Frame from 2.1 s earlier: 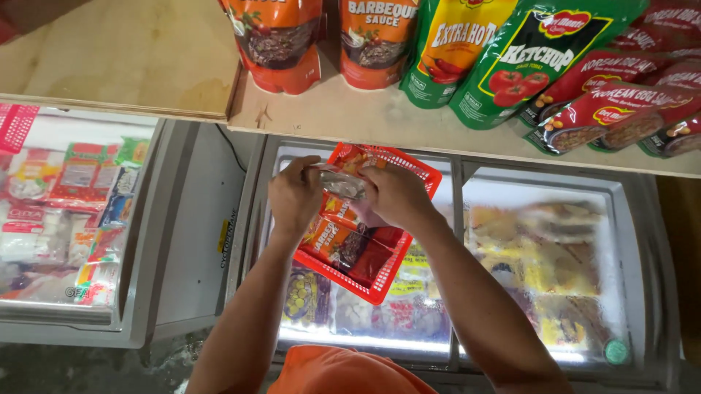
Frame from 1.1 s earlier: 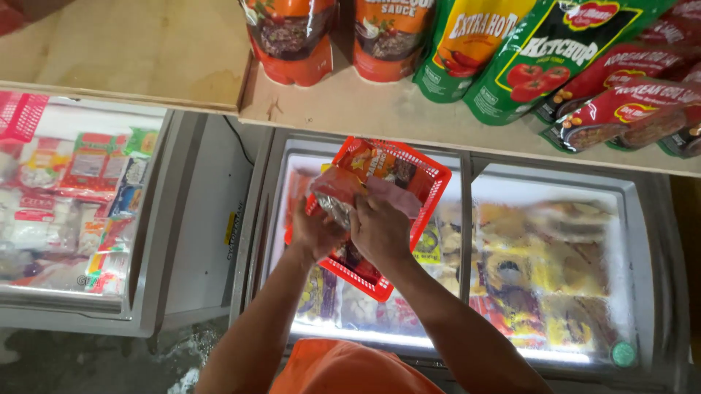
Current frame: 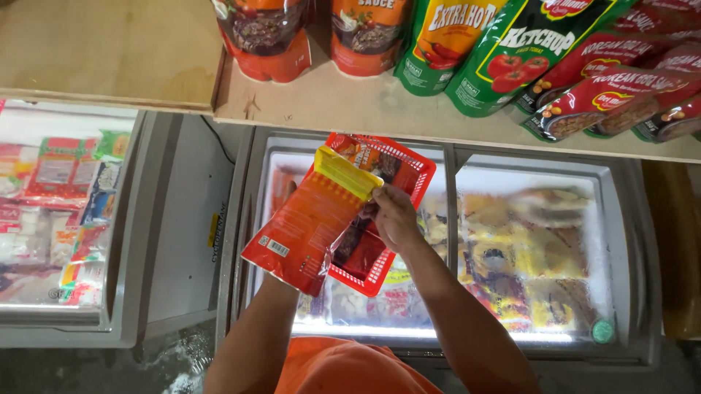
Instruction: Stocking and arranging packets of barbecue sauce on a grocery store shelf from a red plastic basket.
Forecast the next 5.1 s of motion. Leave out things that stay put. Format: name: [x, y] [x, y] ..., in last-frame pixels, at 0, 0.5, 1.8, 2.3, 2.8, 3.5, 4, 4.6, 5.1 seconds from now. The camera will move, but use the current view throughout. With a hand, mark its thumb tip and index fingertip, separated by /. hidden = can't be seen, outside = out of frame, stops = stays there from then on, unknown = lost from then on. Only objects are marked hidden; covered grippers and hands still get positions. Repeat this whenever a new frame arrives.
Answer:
orange barbecue sauce pouch: [312, 221] [325, 239] [292, 245] [227, 229] [129, 178] outside outside outside outside
left hand: [300, 178]/[333, 175] [309, 194]/[335, 194] [230, 339]/[275, 324] unknown
right hand: [380, 189]/[372, 193] [370, 171]/[366, 172] [349, 181]/[354, 171] [264, 190]/[290, 145] [200, 178]/[220, 113] [70, 61]/[29, 107] [45, 3]/[34, 31] [70, 45]/[81, 25] [47, 78]/[41, 43]

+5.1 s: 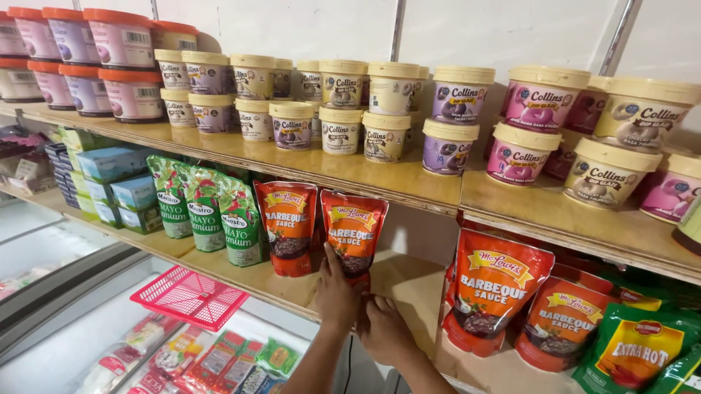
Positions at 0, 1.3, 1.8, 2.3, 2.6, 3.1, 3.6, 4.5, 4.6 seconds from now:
left hand: [362, 286]/[322, 245] [359, 266]/[326, 240] [351, 315]/[329, 288] outside/[363, 392] outside outside outside outside outside
right hand: [359, 321]/[361, 303] [360, 323]/[364, 304] [370, 323]/[374, 308] [404, 393]/[398, 373] outside outside outside outside outside

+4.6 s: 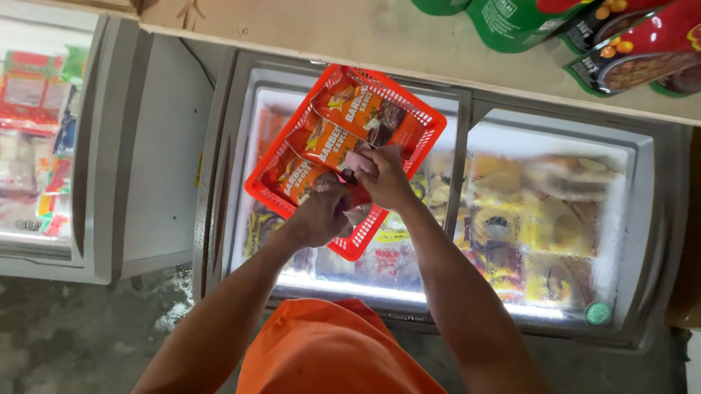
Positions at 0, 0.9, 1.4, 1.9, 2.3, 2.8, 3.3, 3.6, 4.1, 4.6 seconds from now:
orange barbecue sauce pouch: [309, 188] [335, 174] [349, 179] [346, 184] [349, 174] [345, 134] [300, 164] [308, 172] [334, 195] [291, 182]
pink wiping cloth: [361, 162] [332, 141] [340, 141] [338, 142] [341, 152] [346, 166] [366, 165] [368, 173] [324, 148] [348, 147]
left hand: [343, 214]/[344, 204] [307, 180]/[299, 149] [315, 167]/[325, 168] [308, 181]/[307, 170] [315, 158]/[305, 143] [328, 132]/[306, 100] [269, 159]/[307, 147] [253, 154]/[309, 149] [282, 164]/[329, 173] [242, 162]/[288, 158]
right hand: [357, 171]/[359, 151] [359, 166]/[357, 162] [386, 174]/[377, 156] [368, 192]/[363, 169] [380, 179]/[403, 168] [361, 151]/[383, 153] [292, 239]/[292, 225] [304, 215]/[301, 201] [374, 142]/[371, 157] [353, 171]/[354, 144]

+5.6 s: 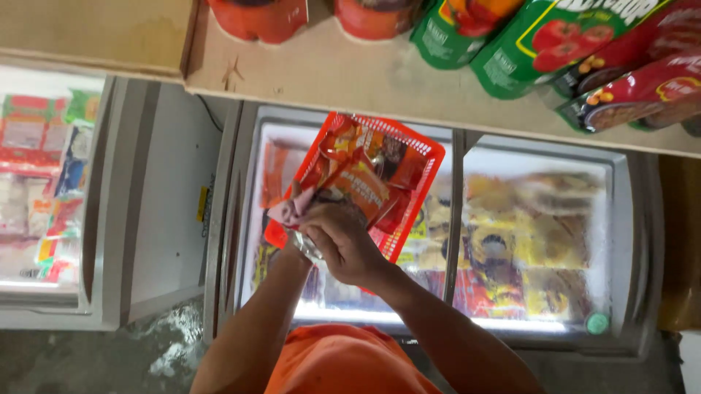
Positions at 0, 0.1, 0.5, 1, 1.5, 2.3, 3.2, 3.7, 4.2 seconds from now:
orange barbecue sauce pouch: [334, 202] [340, 200] [327, 166] [350, 187] [360, 211] [340, 196] [339, 202] [340, 189] [245, 131]
pink wiping cloth: [291, 209] [313, 200] [329, 216] [383, 226] [367, 189] [386, 161] [401, 187] [420, 173] [366, 139]
left hand: [295, 162]/[340, 153] [290, 160]/[339, 153] [277, 153]/[333, 148] [311, 163]/[335, 159] [349, 184]/[380, 195] [341, 186]/[372, 185] [312, 171]/[348, 169] [278, 217]/[332, 212] [147, 75]/[268, 66]
right hand: [310, 218]/[305, 211] [322, 208]/[321, 198] [334, 227]/[339, 218] [393, 173]/[375, 167] [363, 185]/[360, 178] [374, 195]/[376, 158] [390, 173]/[393, 174] [420, 147]/[416, 159] [371, 116]/[365, 111]

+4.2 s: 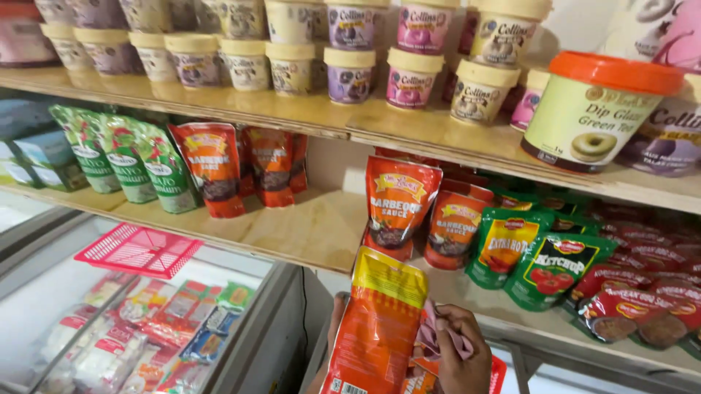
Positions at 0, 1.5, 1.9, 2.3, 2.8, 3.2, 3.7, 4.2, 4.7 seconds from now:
orange barbecue sauce pouch: [376, 326] [271, 217] [264, 182] [260, 179] [269, 180] stops
pink wiping cloth: [440, 334] [323, 236] [296, 243] [295, 242] [298, 239] [294, 238] [292, 235] stops
left hand: [337, 297]/[390, 296] [273, 202]/[255, 174] [287, 188]/[237, 152] [283, 170]/[231, 147] [281, 224]/[232, 192] [283, 227]/[239, 199] [279, 224]/[249, 192] [231, 143]/[229, 142] [226, 141]/[227, 138]
right hand: [442, 321]/[438, 319] [310, 231]/[303, 230] [299, 245]/[289, 238] [300, 246]/[300, 236] [297, 247]/[300, 231] [291, 239]/[296, 221] [292, 238]/[289, 227] stops

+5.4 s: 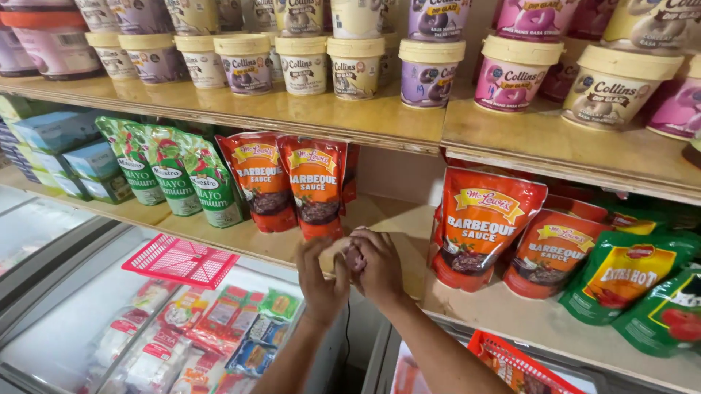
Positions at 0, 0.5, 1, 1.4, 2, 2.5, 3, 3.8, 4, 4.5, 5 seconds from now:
pink wiping cloth: [354, 257] outside outside outside outside outside outside outside outside outside [560, 389]
left hand: [336, 256]/[328, 242] outside outside outside outside outside outside outside outside outside outside
right hand: [354, 260]/[354, 242] outside/[465, 374] outside outside outside outside outside outside outside outside outside

